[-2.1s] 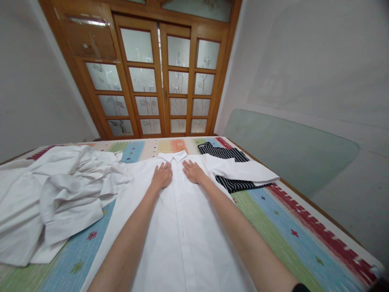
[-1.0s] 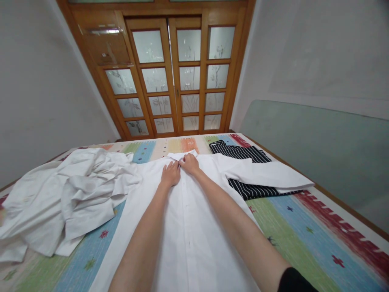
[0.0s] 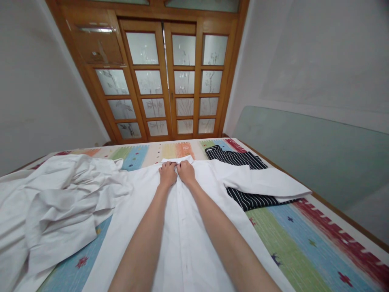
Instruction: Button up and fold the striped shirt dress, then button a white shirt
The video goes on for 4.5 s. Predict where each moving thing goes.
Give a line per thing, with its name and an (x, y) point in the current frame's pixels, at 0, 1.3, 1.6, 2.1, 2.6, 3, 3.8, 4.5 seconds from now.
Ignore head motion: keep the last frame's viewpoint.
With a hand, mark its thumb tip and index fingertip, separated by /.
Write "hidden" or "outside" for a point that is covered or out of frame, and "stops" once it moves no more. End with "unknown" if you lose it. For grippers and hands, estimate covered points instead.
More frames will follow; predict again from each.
left hand: (173, 170)/(177, 165) (176, 165)/(178, 165) (176, 165)/(178, 164) (176, 165)/(178, 164) (181, 164)/(179, 165) (178, 166)/(179, 164) stops

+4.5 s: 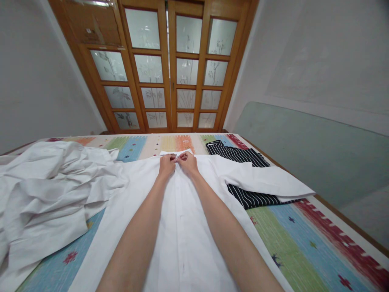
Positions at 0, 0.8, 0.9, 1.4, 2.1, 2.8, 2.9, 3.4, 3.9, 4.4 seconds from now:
left hand: (176, 161)/(178, 159) (176, 161)/(177, 160) (176, 161)/(177, 160) (175, 160)/(177, 160) (176, 157)/(177, 159) (172, 160)/(175, 157) (172, 160)/(175, 159) (173, 160)/(176, 160) (170, 160)/(171, 161) (168, 168)/(173, 164)

